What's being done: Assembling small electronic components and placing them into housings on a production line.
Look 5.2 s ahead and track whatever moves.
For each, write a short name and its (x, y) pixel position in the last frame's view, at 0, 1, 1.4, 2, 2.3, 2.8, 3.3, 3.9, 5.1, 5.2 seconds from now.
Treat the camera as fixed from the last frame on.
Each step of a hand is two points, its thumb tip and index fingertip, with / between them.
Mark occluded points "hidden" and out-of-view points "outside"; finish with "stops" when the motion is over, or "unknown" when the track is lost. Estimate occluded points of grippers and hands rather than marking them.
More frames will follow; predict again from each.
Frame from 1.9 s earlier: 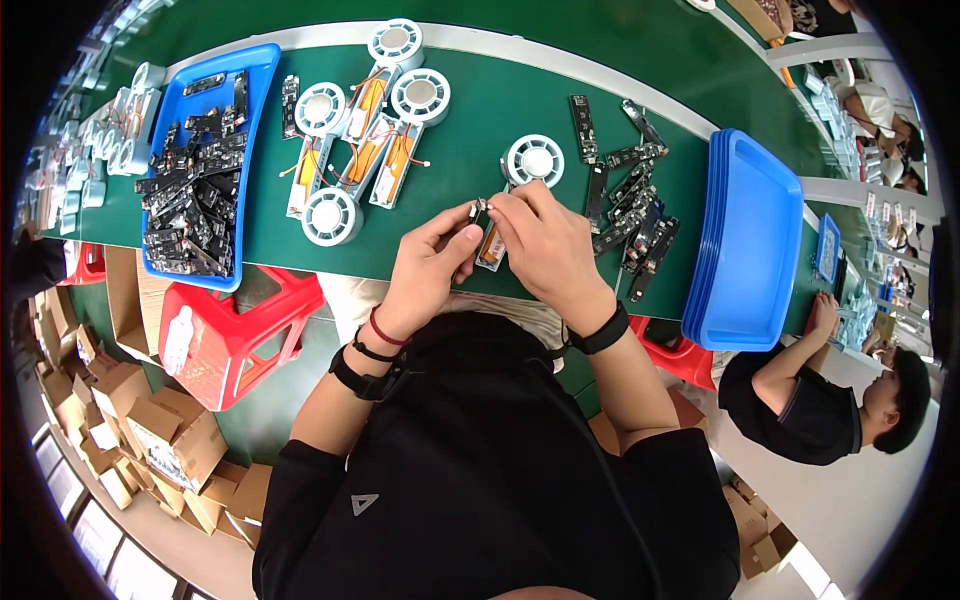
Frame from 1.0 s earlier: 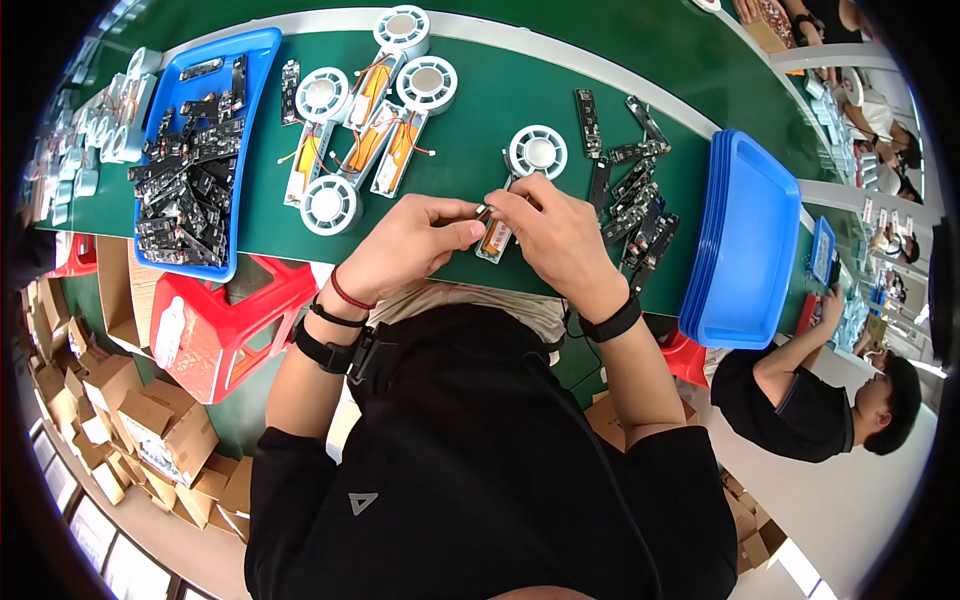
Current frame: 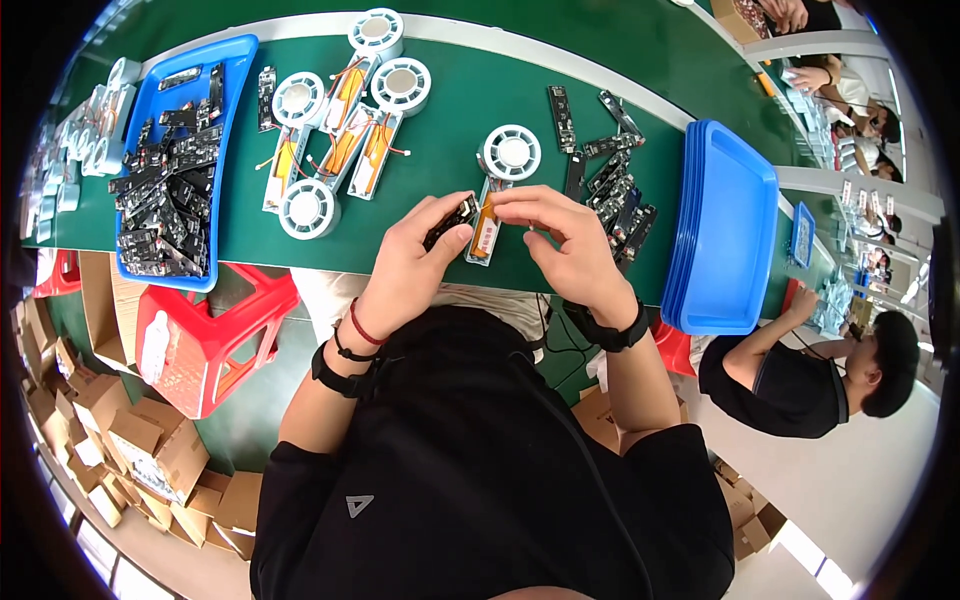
pale blue handheld fan housing: (499, 184) (499, 184) (499, 184) (499, 177) (491, 191) (491, 191) (491, 191) (491, 191) (482, 199) (481, 200)
black circuit board: (453, 220) (463, 214) (465, 210) (457, 216) (438, 208) (442, 204) (440, 209) (456, 232) (471, 252) (472, 253)
left hand: (466, 230)/(470, 202) (465, 228)/(480, 190) (470, 229)/(486, 188) (481, 226)/(490, 187) (469, 226)/(477, 187) (453, 227)/(477, 189) (438, 227)/(477, 196) (480, 231)/(484, 201) (491, 225)/(485, 224) (490, 225)/(485, 224)
right hand: (518, 237)/(497, 212) (495, 216)/(491, 208) (493, 223)/(489, 213) (506, 178)/(497, 157) (495, 193)/(491, 173) (487, 216)/(488, 206) (487, 224)/(504, 217) (499, 223)/(494, 207) (510, 214)/(507, 199) (511, 215)/(508, 199)

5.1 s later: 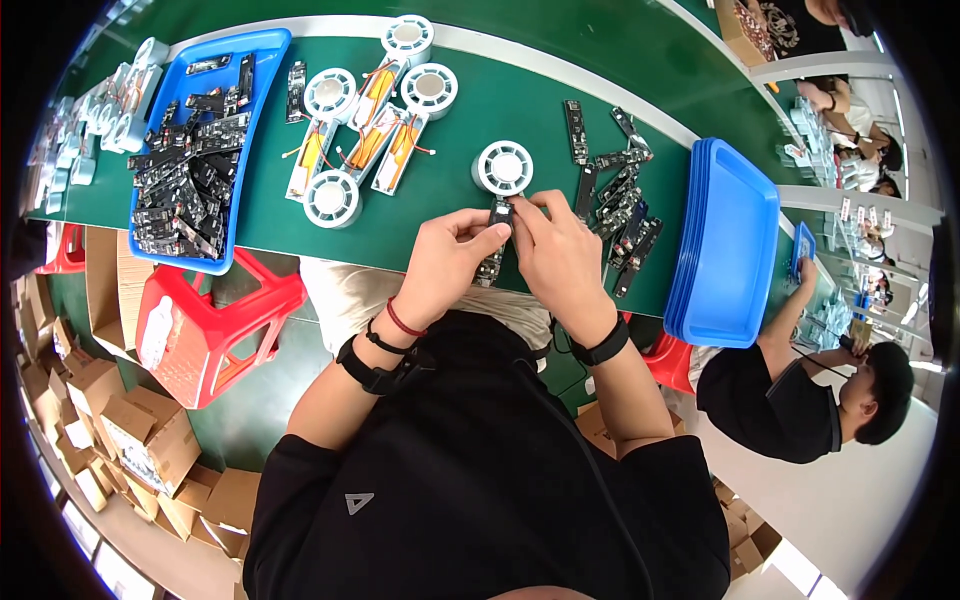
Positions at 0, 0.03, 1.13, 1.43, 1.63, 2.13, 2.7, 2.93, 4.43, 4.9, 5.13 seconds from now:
pale blue handheld fan housing: (501, 198) (500, 199) (504, 88) outside outside outside hidden hidden hidden hidden hidden
pale blue handheld fan housing: (414, 122) (414, 122) (414, 122) (425, 121) (436, 130) (479, 181) stops
black circuit board: (494, 240) (495, 241) (518, 110) outside outside outside hidden hidden hidden hidden hidden
black circuit board: (576, 132) (576, 132) (576, 132) (576, 132) (576, 132) (543, 221) (416, 252) (433, 229) (438, 233) stops
left hand: (504, 229)/(498, 228) (503, 229)/(498, 228) (483, 193)/(470, 178) (435, 195)/(436, 175) (442, 204)/(446, 187) (468, 241)/(467, 196) (435, 260)/(420, 225) (436, 246)/(431, 216) (441, 241)/(450, 227) (445, 241)/(449, 209) (443, 243)/(450, 209)
right hand: (522, 219)/(520, 205) (523, 220)/(521, 205) (537, 152)/(558, 151) (558, 19)/(581, 31) (572, 89)/(596, 85) (547, 213)/(552, 180) (470, 231)/(466, 218) (463, 224)/(460, 210) (475, 255)/(469, 241) (468, 229)/(470, 217) (474, 229)/(471, 217)

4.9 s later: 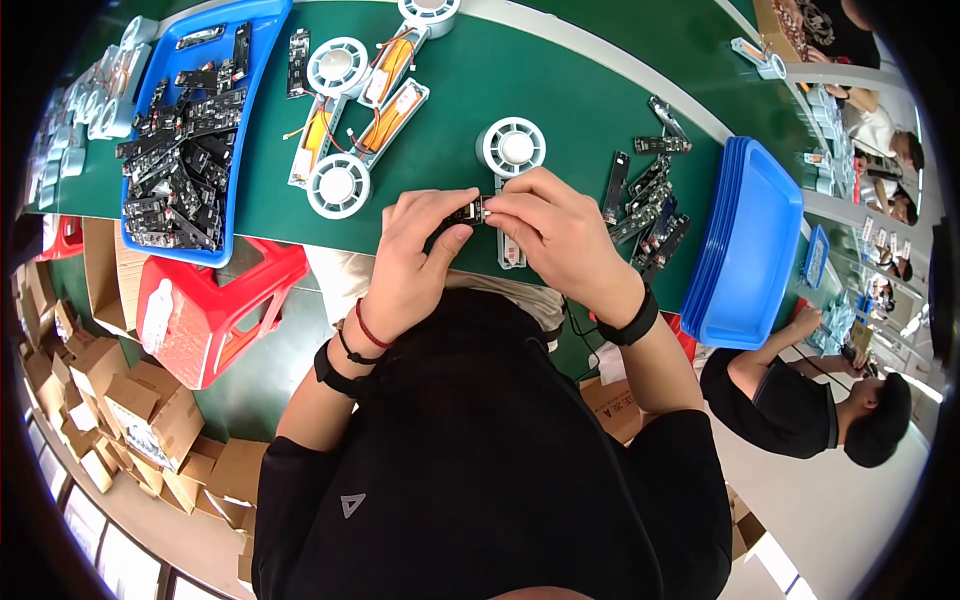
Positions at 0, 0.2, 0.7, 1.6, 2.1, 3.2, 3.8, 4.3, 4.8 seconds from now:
pale blue handheld fan housing: (511, 178) (511, 178) (511, 178) (511, 178) (511, 178) (510, 187) (501, 189) (496, 194) (509, 188)
black circuit board: (462, 216) (464, 216) (467, 223) (444, 219) (472, 215) (491, 218) (489, 211) (486, 241) (519, 233)
left hand: (466, 230)/(472, 196) (464, 232)/(473, 196) (469, 235)/(479, 202) (447, 229)/(466, 197) (466, 225)/(484, 200) (491, 221)/(493, 194) (500, 213)/(494, 204) (486, 212)/(483, 214) (511, 204)/(501, 215)
right hand: (492, 219)/(495, 207) (499, 219)/(497, 207) (503, 222)/(500, 213) (492, 208)/(491, 193) (498, 210)/(488, 226) (510, 211)/(509, 197) (517, 211)/(517, 200) (520, 222)/(516, 205) (528, 196)/(528, 175)

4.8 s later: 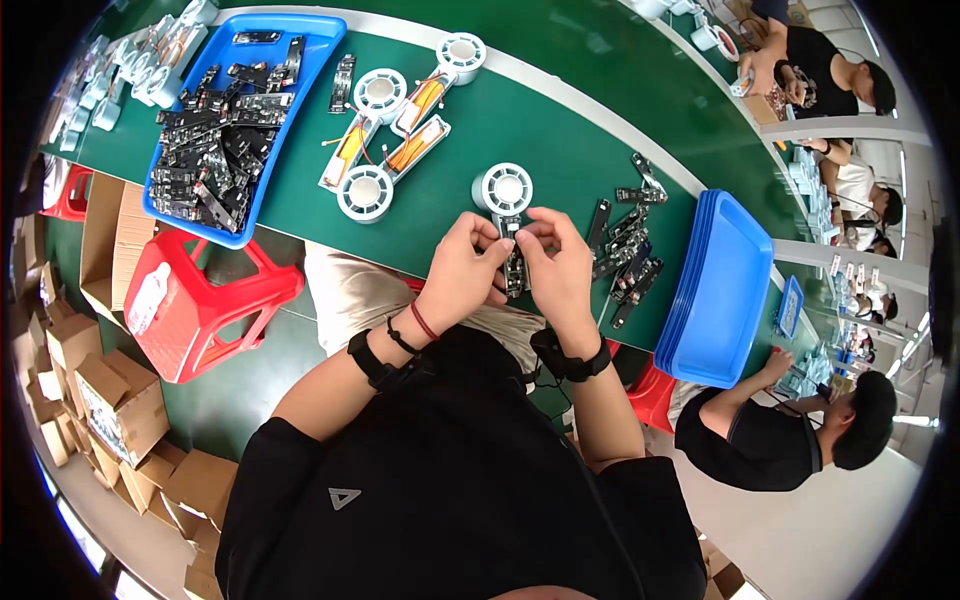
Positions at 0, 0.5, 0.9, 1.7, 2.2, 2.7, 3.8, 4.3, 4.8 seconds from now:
pale blue handheld fan housing: (509, 219) (518, 208) (520, 190) (517, 191) (629, 61) (603, 46) hidden hidden hidden
pale blue handheld fan housing: (391, 168) (391, 168) (391, 168) (391, 168) (399, 177) (498, 210) (507, 214) stops
black circuit board: (513, 259) (524, 240) (525, 218) (524, 213) (631, 82) (608, 64) hidden hidden hidden
black circuit board: (646, 172) (646, 172) (646, 172) (646, 172) (646, 172) (648, 181) (423, 345) (464, 342) (472, 212)
left hand: (507, 238)/(496, 248) (520, 230)/(496, 244) (526, 213)/(506, 239) (524, 230)/(512, 243) (438, 182)/(447, 154) (488, 277)/(495, 271) (453, 319)/(452, 309) (477, 351)/(471, 342) (475, 220)/(481, 205)
right hand: (521, 233)/(523, 216) (520, 251)/(528, 226) (521, 240)/(539, 214) (522, 252)/(543, 219) (614, 90)/(632, 93) (650, 188)/(649, 179) (510, 257)/(514, 246) (507, 244)/(506, 226) (499, 224)/(500, 213)

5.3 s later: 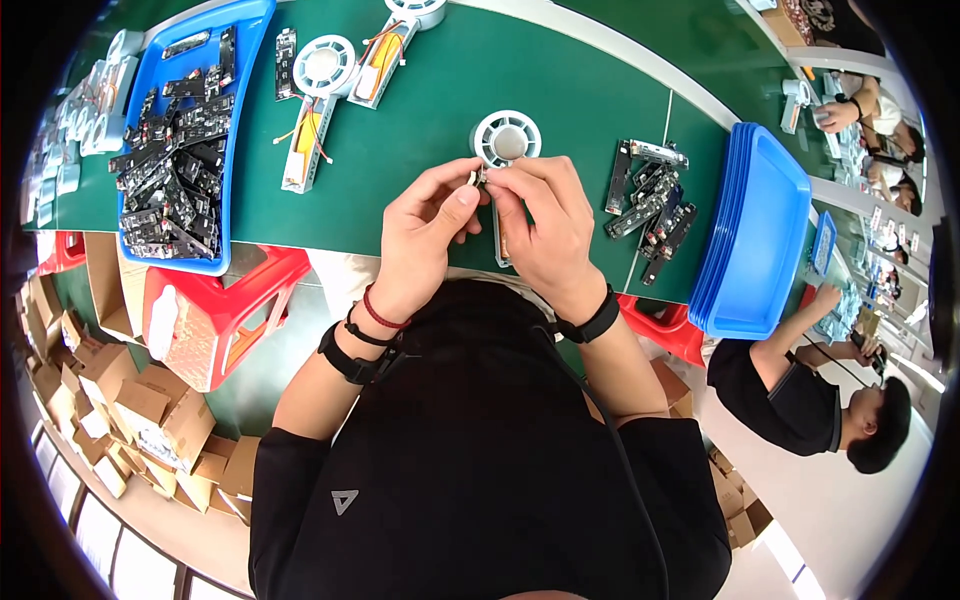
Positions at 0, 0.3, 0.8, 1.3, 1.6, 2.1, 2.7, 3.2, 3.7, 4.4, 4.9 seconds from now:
black circuit board: (473, 181) (474, 184) (474, 193) (476, 188) (460, 209) (464, 207) (471, 209) (468, 209) (465, 201) stops
left hand: (470, 189)/(479, 160) (470, 190)/(478, 171) (473, 199)/(484, 194) (467, 195)/(489, 179) (477, 214)/(487, 185) (478, 215)/(488, 183) (484, 220)/(491, 186) (479, 219)/(495, 192) (482, 213)/(491, 179) (478, 228)/(497, 200) (470, 217)/(503, 198)
right hand: (494, 183)/(498, 174) (494, 188)/(496, 174) (493, 202)/(485, 185) (502, 209)/(499, 185) (513, 194)/(503, 175) (507, 205)/(504, 187) (508, 209)/(518, 200) (515, 210)/(520, 195) (506, 191)/(497, 179) (502, 208)/(493, 214) (497, 212)/(491, 209)

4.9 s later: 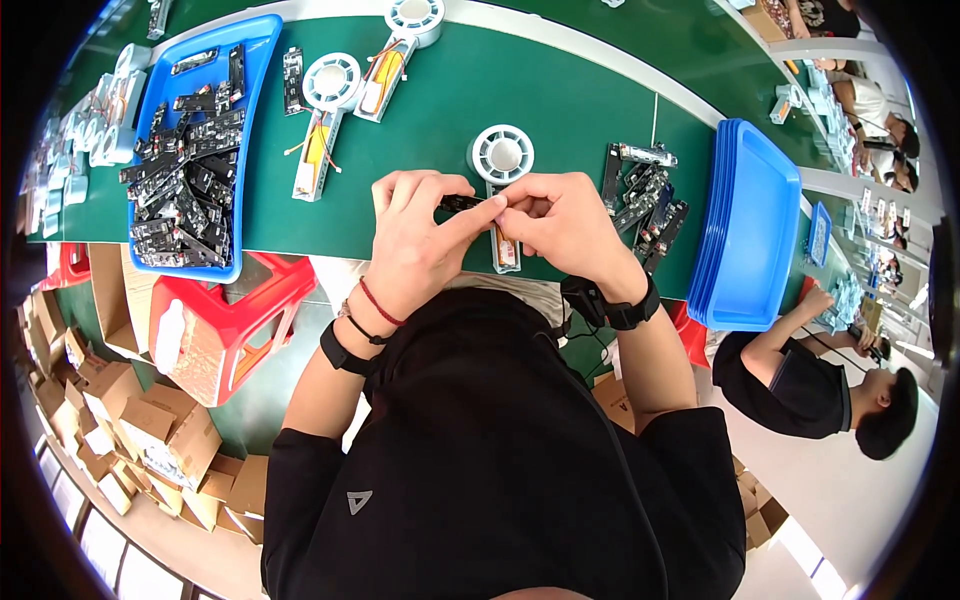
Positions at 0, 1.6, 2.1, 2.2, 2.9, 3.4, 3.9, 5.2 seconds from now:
pale blue handheld fan housing: (502, 189) (493, 198) (508, 190) (504, 193) outside outside outside hidden
pale blue handheld fan housing: (401, 46) (401, 46) (401, 46) (401, 46) (422, 39) (476, 165) stops
black circuit board: (462, 204) (491, 245) (517, 230) (512, 231) (632, 14) outside outside hidden
black circuit board: (646, 154) (646, 154) (646, 154) (646, 154) (646, 154) (605, 188) (423, 219) (441, 205)
left hand: (471, 223)/(501, 202) (483, 208)/(481, 204) (506, 213)/(493, 208) (505, 212)/(490, 205) (435, 37)/outside (513, 244)/(496, 171) (438, 223)/(436, 198) (442, 212)/(448, 196)
right hand: (497, 217)/(491, 215) (516, 215)/(515, 200) (521, 196)/(524, 182) (518, 213)/(527, 194) (633, 45)/(644, 42) (615, 202)/(614, 175) (484, 219)/(480, 197) (476, 200)/(466, 189)

